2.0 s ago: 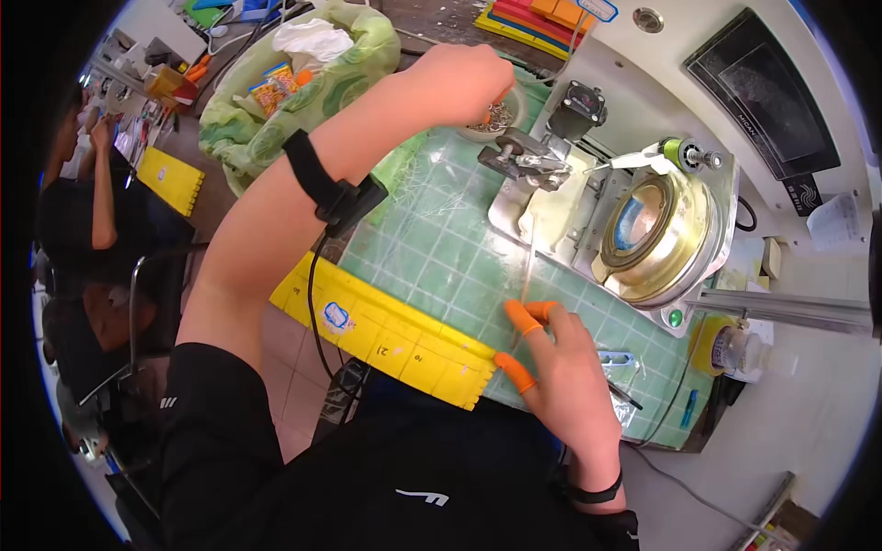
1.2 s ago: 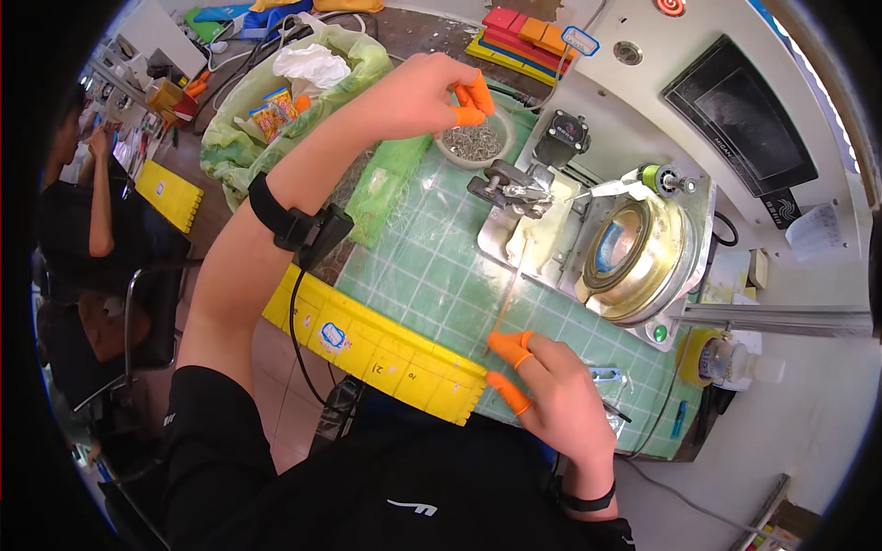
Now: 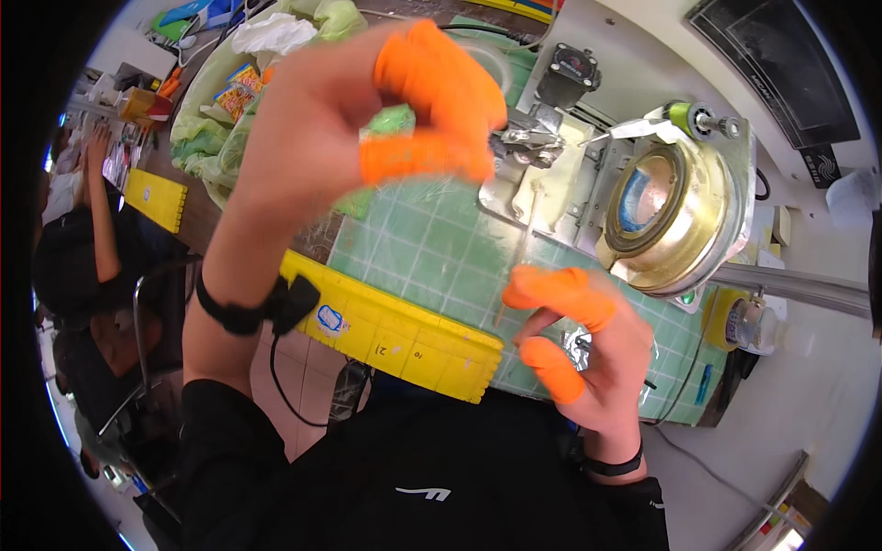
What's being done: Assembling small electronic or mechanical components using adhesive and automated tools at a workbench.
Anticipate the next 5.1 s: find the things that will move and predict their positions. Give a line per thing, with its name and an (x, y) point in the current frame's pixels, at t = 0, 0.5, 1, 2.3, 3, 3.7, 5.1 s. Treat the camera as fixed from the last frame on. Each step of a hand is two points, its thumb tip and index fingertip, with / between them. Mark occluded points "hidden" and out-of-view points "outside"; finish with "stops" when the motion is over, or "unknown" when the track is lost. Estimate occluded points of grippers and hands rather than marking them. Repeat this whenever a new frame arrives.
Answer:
small metal hook: hidden (526, 386) (539, 365) (561, 154) (560, 145) (558, 146) hidden
left hand: (467, 164)/(468, 124) (515, 421)/(506, 379) (507, 373)/(513, 350) (533, 132)/(547, 119) (522, 145)/(548, 118) (483, 181)/(527, 152) (430, 181)/(446, 175)
right hand: (502, 346)/(512, 304) (524, 381)/(550, 351) (543, 378)/(566, 363) (570, 187)/(568, 168) (553, 161)/(565, 152) (564, 157)/(568, 156) (605, 390)/(577, 396)

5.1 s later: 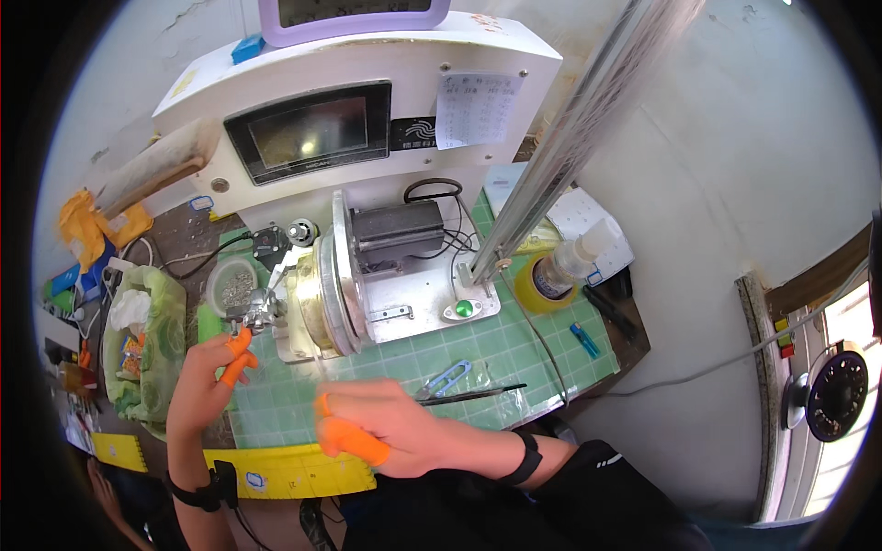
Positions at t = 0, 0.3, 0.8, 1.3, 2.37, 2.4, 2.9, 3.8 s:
left hand: (244, 365)/(251, 356) (264, 422)/(262, 402) (313, 461)/(291, 425) (402, 445)/(405, 422) (300, 293)/(300, 276) (300, 293)/(299, 276) (205, 347)/(206, 325) (215, 337)/(212, 301)
right hand: (329, 424)/(347, 438) (481, 250)/(433, 226) (451, 384)/(431, 389) (457, 532)/(438, 517) (363, 281)/(359, 268) (365, 280)/(362, 268) (407, 290)/(404, 276) (520, 261)/(512, 244)

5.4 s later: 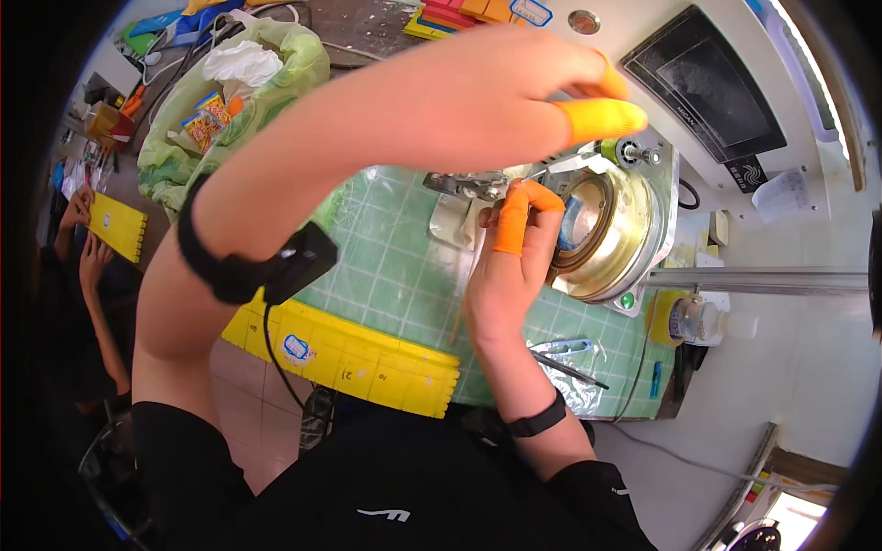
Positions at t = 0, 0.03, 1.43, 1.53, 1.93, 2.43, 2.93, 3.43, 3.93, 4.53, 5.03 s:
left hand: (601, 131)/(592, 94) (607, 129)/(602, 104) (454, 185)/(468, 149) (464, 183)/(479, 156) (487, 137)/(494, 152) (483, 144)/(494, 138) (471, 134)/(484, 133) (591, 134)/(589, 129) (516, 161)/(536, 157) (418, 359)/(423, 347) (508, 165)/(532, 156)
right hand: (509, 198)/(509, 182) (512, 195)/(512, 181) (504, 207)/(518, 177) (501, 208)/(518, 176) (499, 206)/(530, 162) (496, 195)/(520, 156) (507, 198)/(510, 181) (518, 178)/(518, 171) (519, 151)/(519, 139) (499, 198)/(500, 190) (510, 164)/(510, 153)

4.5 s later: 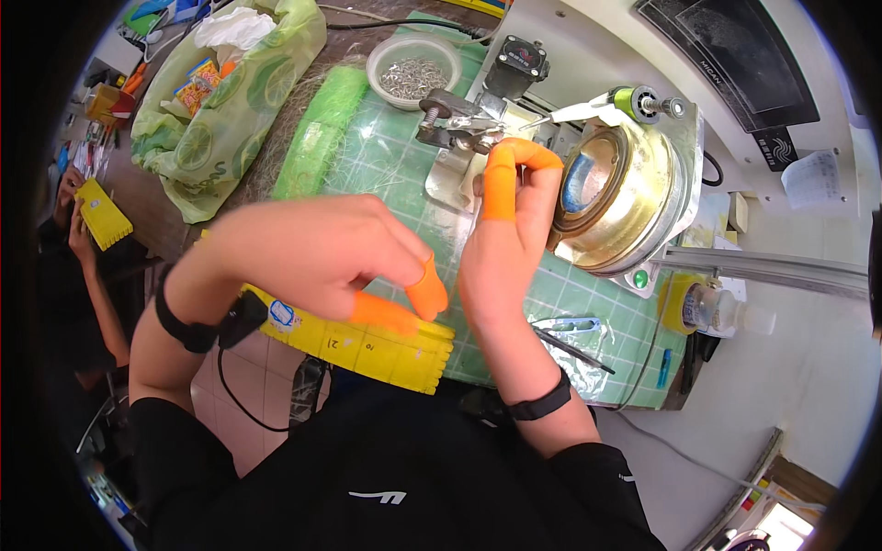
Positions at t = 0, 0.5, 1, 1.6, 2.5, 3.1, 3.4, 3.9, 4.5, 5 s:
thin wooden stick: (458, 269) (458, 269) (458, 269) (511, 233) (480, 279) stops
left hand: (403, 328)/(410, 314) (512, 110)/(540, 102) (444, 328)/(461, 319) (433, 299)/(437, 286) (450, 299)/(452, 291) (465, 133)/(490, 115) (460, 62)/(459, 51) (451, 86)/(467, 80) (452, 87)/(465, 79) (454, 98)/(470, 84)
right hand: (504, 152)/(506, 144) (519, 119)/(519, 109) (471, 312)/(459, 288) (502, 277)/(513, 231) (518, 326)/(545, 270) (704, 339)/(699, 304) (693, 343)/(683, 316) (694, 325)/(684, 303) (692, 337)/(675, 314) (682, 330)/(668, 314)

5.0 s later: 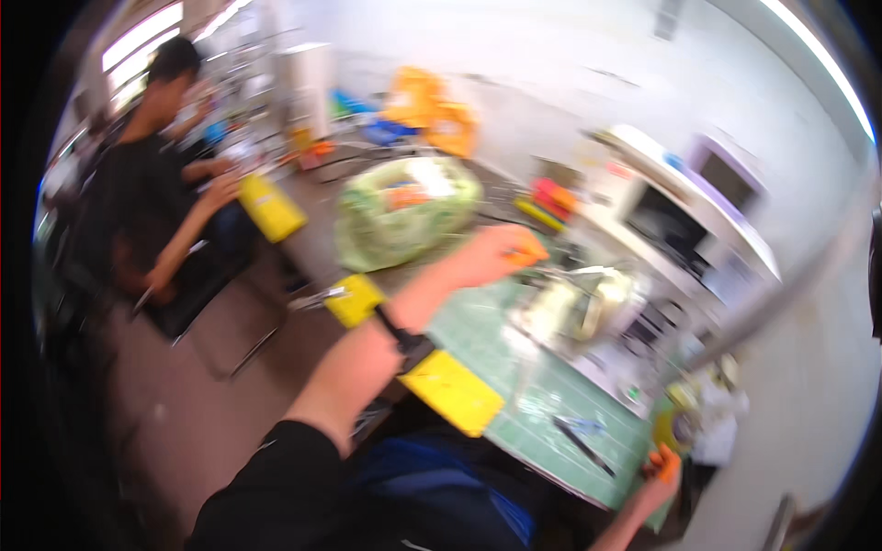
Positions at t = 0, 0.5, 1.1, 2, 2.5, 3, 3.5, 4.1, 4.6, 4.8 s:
left hand: (529, 263)/(538, 258) (506, 256)/(521, 252) (489, 242)/(505, 235) (487, 235)/(502, 231) (482, 232)/(497, 225) (502, 246)/(515, 241) (503, 247)/(518, 239) (503, 260)/(519, 252) (483, 236)/(496, 229) (482, 235)/(495, 228)
right hand: (674, 457)/(661, 449) (659, 459)/(648, 450) outside outside unknown

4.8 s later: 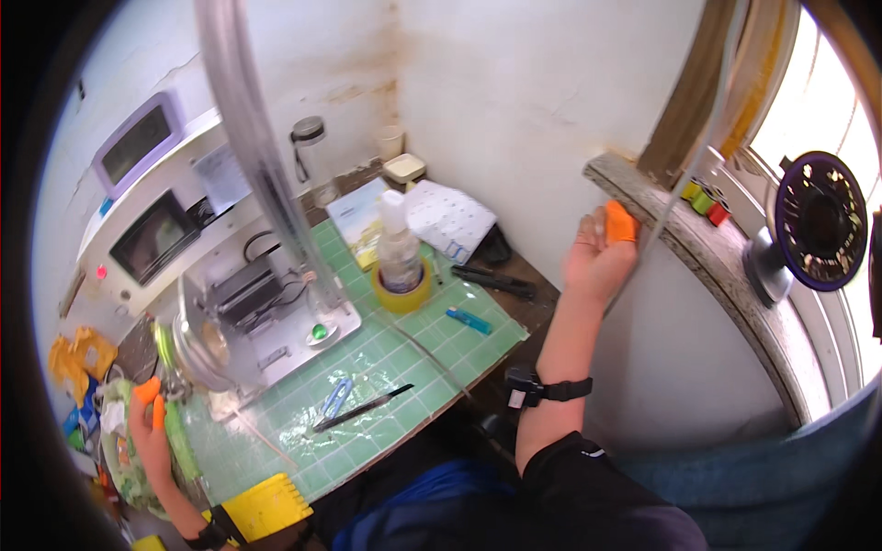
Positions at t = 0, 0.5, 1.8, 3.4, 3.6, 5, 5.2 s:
blue thread snips: (336, 398) (336, 398) (209, 459) (285, 450) (293, 444) (271, 426) hidden
left hand: (157, 400)/(154, 384) (173, 400)/(166, 380) (171, 365)/(177, 363) (171, 419)/(171, 405) (176, 424)/(178, 404) (194, 392)/(181, 362) (176, 381)/(174, 377)
right hand: (622, 208)/(627, 206) (514, 219)/(496, 189) (211, 448)/(226, 475) (306, 446)/(319, 443) (314, 438)/(324, 430) (192, 362)/(195, 356) (178, 364)/(174, 356)

